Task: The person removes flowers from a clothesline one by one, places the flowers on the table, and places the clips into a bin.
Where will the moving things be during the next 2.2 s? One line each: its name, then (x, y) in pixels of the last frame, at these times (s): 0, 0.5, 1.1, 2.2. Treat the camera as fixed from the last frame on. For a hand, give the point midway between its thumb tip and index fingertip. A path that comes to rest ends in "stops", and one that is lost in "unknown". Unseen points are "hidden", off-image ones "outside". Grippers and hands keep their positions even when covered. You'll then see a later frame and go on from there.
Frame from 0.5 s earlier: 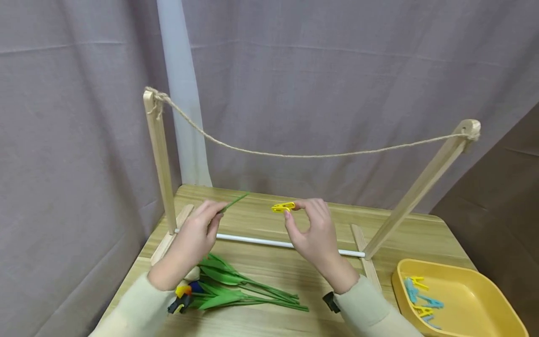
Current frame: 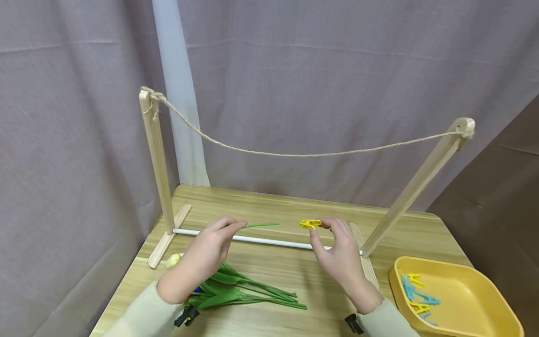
yellow tulip: (211, 239) (206, 253) (204, 262) (215, 272)
yellow clothespin: (311, 224) (325, 233) (358, 251) (425, 276)
left hand: (250, 227) (257, 238) (263, 252) (273, 289)
right hand: (323, 227) (337, 235) (370, 253) (434, 276)

